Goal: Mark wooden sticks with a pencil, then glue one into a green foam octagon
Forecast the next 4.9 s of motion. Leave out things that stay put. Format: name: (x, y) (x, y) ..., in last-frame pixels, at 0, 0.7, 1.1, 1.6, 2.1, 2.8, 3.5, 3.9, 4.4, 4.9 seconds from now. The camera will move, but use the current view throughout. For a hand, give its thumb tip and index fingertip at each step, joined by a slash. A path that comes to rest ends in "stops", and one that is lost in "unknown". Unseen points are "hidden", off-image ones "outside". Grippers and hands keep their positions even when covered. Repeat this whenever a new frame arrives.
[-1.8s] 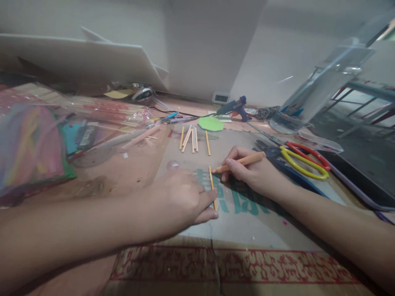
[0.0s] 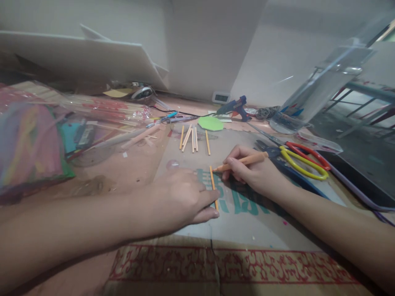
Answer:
orange marker pen: (241, 162) (244, 169) (243, 161) (242, 164) (245, 174) (246, 171) (245, 172) (245, 170) (245, 171) (245, 175)
right hand: (222, 160)/(229, 167) (223, 169)/(232, 177) (222, 158)/(231, 168) (223, 163)/(231, 172) (223, 175)/(234, 182) (225, 169)/(235, 178) (224, 170)/(234, 178) (225, 168)/(234, 176) (224, 169)/(234, 177) (222, 173)/(233, 181)

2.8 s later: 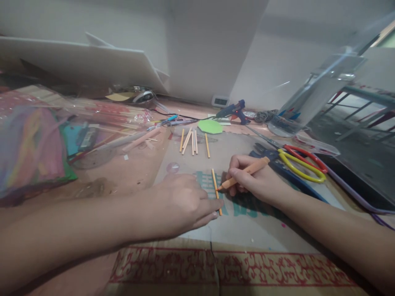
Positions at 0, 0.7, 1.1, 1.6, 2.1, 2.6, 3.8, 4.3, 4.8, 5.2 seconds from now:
orange marker pen: (244, 173) (243, 175) (244, 173) (243, 173) (243, 177) (244, 175) (242, 170) (240, 168) stops
left hand: (214, 214)/(216, 207) (214, 214)/(214, 208) (216, 213)/(215, 207) (215, 214)/(213, 208) (216, 213)/(216, 207) (208, 213)/(214, 212) (213, 215)/(217, 215) (214, 219)/(216, 215) (214, 218)/(218, 215) (214, 212)/(214, 197)
right hand: (224, 172)/(234, 180) (223, 172)/(233, 180) (224, 171)/(233, 179) (223, 172)/(232, 180) (222, 176)/(232, 184) (223, 174)/(233, 182) (221, 170)/(230, 179) (221, 166)/(228, 175) (221, 163)/(227, 172) (222, 162)/(227, 170)

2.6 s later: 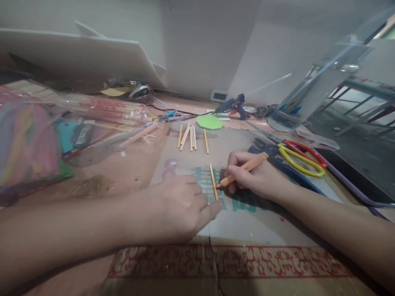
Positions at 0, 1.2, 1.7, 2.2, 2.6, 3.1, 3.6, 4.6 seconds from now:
orange marker pen: (243, 170) (241, 165) (239, 164) (238, 160) (238, 161) (238, 161) (239, 158) (234, 157)
left hand: (207, 209)/(213, 208) (212, 210)/(216, 210) (213, 215)/(215, 210) (213, 214)/(217, 210) (213, 208)/(213, 193) (209, 207)/(209, 195) stops
right hand: (222, 169)/(232, 178) (220, 166)/(229, 175) (220, 162)/(227, 171) (220, 159)/(226, 167) (221, 158)/(226, 166) (220, 158)/(227, 168) (220, 154)/(227, 164) (218, 153)/(224, 162)

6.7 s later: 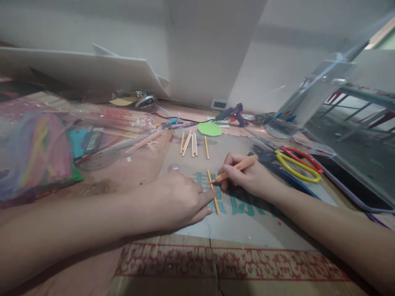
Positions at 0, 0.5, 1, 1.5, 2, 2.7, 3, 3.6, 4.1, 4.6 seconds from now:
orange marker pen: (235, 169) (236, 165) (235, 169) (234, 165) (234, 161) (263, 147) (246, 180) (243, 151) stops
orange-colored wooden stick: (214, 192) (214, 193) (213, 192) (212, 192) (213, 192) (242, 187) (236, 174) (227, 156) (217, 158) (217, 158)
bunch of short wooden sticks: (189, 144) (189, 144) (189, 144) (189, 144) (189, 144) (189, 144) (189, 144) (193, 147) (193, 148) (201, 150)
left hand: (209, 211)/(205, 199) (209, 210)/(204, 200) (209, 209)/(203, 199) (210, 207)/(203, 201) (210, 207)/(207, 198) (196, 159)/(200, 161) (184, 141)/(187, 143) (196, 165)/(201, 132) (196, 165)/(201, 134) (200, 169)/(202, 133)
right hand: (218, 166)/(225, 176) (218, 164)/(226, 173) (217, 166)/(224, 175) (217, 162)/(222, 170) (221, 156)/(225, 164) (244, 138)/(240, 146) (244, 192)/(244, 187) (231, 154)/(234, 154) (230, 158)/(231, 158) (230, 156)/(230, 154)

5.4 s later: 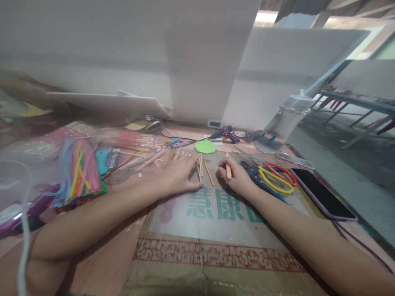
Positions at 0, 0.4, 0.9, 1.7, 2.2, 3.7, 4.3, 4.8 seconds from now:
orange marker pen: (228, 167) (236, 176) (229, 205) (228, 206) (229, 206) (247, 173) (248, 176) (152, 160)
plain wooden stick: hidden (204, 206) (204, 206) (204, 201) (204, 201) (203, 197) stops
bunch of short wooden sticks: (197, 168) (186, 162) stops
left hand: (202, 188)/(203, 160) (206, 230)/(210, 185) (204, 226)/(209, 199) (202, 212)/(206, 197) (202, 212)/(206, 197) (188, 166)/(187, 159) (215, 180)/(216, 183) (159, 154)/(158, 149)
right hand: (219, 169)/(220, 168) (228, 168)/(218, 175) (211, 206)/(222, 210) (211, 206)/(220, 210) (211, 205)/(220, 208) (232, 160)/(232, 170) (233, 164)/(235, 179) (221, 177)/(222, 178)

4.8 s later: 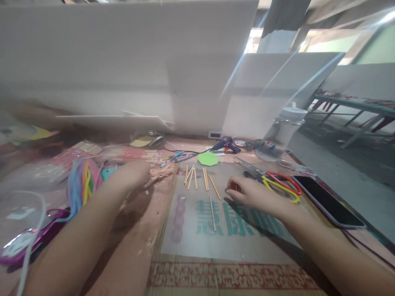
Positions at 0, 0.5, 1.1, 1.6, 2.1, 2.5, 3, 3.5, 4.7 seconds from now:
orange-colored wooden stick: (214, 187) (214, 187) (214, 187) (214, 187) (214, 187) (224, 162) (218, 164) (221, 164) hidden
plain wooden stick: (212, 212) (212, 212) (212, 212) (200, 206) hidden hidden hidden hidden hidden
bunch of short wooden sticks: (191, 177) (201, 175) (202, 170) (200, 179) (200, 158) (196, 166) (157, 111) (194, 161) (180, 154)
left hand: (165, 171)/(164, 165) (210, 184)/(203, 177) (204, 178)/(200, 172) (203, 183)/(192, 188) (203, 165)/(202, 171) (201, 172)/(201, 168) (161, 122)/(156, 116) (204, 162)/(207, 174) (188, 156)/(189, 156)
right hand: (227, 190)/(228, 191) (208, 180)/(209, 182) (213, 188)/(214, 192) (212, 206)/(207, 206) (210, 169)/(210, 173) (215, 164)/(215, 167) (212, 166)/(212, 170) (214, 163)/(205, 165) (199, 193)/(197, 177)

